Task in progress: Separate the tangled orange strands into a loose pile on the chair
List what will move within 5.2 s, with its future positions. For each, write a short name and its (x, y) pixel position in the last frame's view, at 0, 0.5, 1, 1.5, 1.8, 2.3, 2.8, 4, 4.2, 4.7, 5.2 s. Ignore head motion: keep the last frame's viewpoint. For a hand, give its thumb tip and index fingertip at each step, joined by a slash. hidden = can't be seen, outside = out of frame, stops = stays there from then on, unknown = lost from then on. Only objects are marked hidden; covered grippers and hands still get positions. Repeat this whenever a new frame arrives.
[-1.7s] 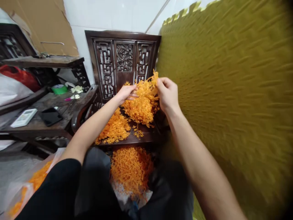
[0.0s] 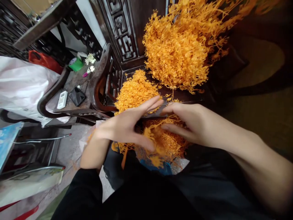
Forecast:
orange branching sprig: (149, 139) (165, 112) (161, 126) (153, 146) (148, 136) (129, 122) (119, 112) (107, 112) (116, 105) (125, 101) (142, 100)
left hand: (154, 145)/(164, 102) (166, 114)/(165, 117) (164, 125)/(162, 128) (168, 131)/(158, 140) (157, 132)/(147, 136) (131, 104)/(128, 116) (113, 86)/(116, 97) (95, 89)/(94, 96) (106, 86)/(109, 86) (125, 83)/(119, 78) (151, 85)/(140, 77)
right hand: (162, 127)/(159, 117) (162, 112)/(164, 109) (159, 123)/(166, 124) (160, 130)/(171, 129) (157, 127)/(171, 129) (150, 101)/(157, 104) (139, 80)/(137, 79) (146, 79)/(146, 81) (141, 84)/(138, 82) (125, 103)/(127, 89) (151, 94)/(150, 92)

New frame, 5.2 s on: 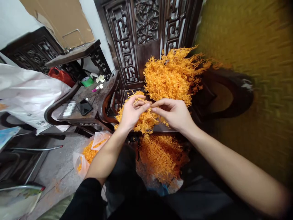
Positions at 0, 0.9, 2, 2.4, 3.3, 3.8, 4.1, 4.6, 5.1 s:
orange branching sprig: (144, 113) (111, 105) (124, 121) (139, 124) (162, 127) (157, 130) (168, 133) (169, 128) (157, 126)
left hand: (151, 104)/(144, 98) (116, 105)/(109, 99) (124, 108)/(123, 102) (140, 109)/(136, 100) (158, 136)/(159, 115) (162, 125)/(152, 123) (125, 90)/(123, 93) (140, 96)/(139, 91) (174, 121)/(161, 125)
right hand: (151, 110)/(150, 108) (168, 92)/(168, 83) (134, 121)/(128, 112) (154, 127)/(147, 121) (168, 123)/(166, 118) (157, 126)/(159, 124) (165, 132)/(169, 125) (164, 116)/(161, 119) (160, 114)/(161, 112)

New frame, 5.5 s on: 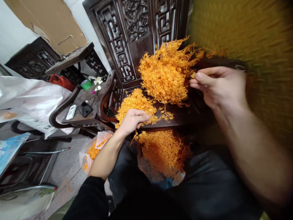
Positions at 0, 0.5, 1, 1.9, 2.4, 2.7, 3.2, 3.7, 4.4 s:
orange branching sprig: (144, 125) (147, 123) (136, 127) (145, 124) (130, 122) (142, 119) (167, 129) (144, 114) (138, 99)
left hand: (155, 115)/(150, 123) (154, 116)/(150, 123) (137, 105)/(136, 113) (141, 100)/(144, 107) (111, 95)/(115, 99) (120, 88)/(128, 93) (151, 119)/(160, 115) (145, 103)/(144, 108) (142, 104)/(141, 110)
right hand: (185, 80)/(192, 79) (182, 76)/(184, 87) unknown

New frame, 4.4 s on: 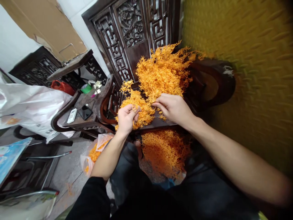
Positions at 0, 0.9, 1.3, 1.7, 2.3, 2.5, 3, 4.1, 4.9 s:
orange branching sprig: (135, 101) (131, 94) (137, 100) (137, 98) (133, 99) (134, 101) (140, 112) (145, 110) (146, 116)
left hand: (138, 105)/(138, 111) (136, 105)/(136, 111) (141, 107)/(139, 116) (136, 109)/(137, 112) (131, 106)/(130, 112) (136, 107)/(135, 113) (142, 109)/(142, 115) (154, 115)/(150, 120) (148, 116)/(145, 119)
right hand: (154, 102)/(159, 107) (176, 74)/(171, 85) (150, 99)/(148, 96) (158, 102)/(158, 105) (164, 93)/(163, 96) (164, 84)/(168, 99) (153, 91)/(157, 76) (148, 88)/(152, 95) unknown

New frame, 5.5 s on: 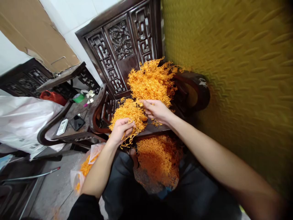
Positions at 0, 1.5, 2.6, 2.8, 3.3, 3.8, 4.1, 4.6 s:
orange branching sprig: (134, 120) (139, 135) (142, 127) (136, 129) (136, 127) (136, 128) (129, 131) (128, 131)
left hand: (136, 122)/(135, 127) (130, 137)/(127, 143) (131, 132)/(128, 137) (129, 133)/(126, 137) (128, 129)/(125, 135) (129, 131)/(125, 137) (128, 126)/(130, 132) (122, 121)/(120, 131)

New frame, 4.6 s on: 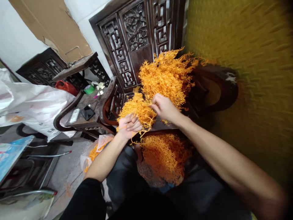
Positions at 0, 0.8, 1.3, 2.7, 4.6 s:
orange branching sprig: (138, 125) (127, 122) (138, 127) (160, 138) hidden
left hand: (133, 114)/(130, 125) (125, 119)/(123, 127) (133, 118)/(129, 127) (148, 144)/(143, 145) (145, 143)/(160, 142)
right hand: (151, 103)/(157, 106) (153, 102)/(159, 104) (143, 106)/(147, 109) (148, 104)/(152, 107) (160, 113)/(164, 113)

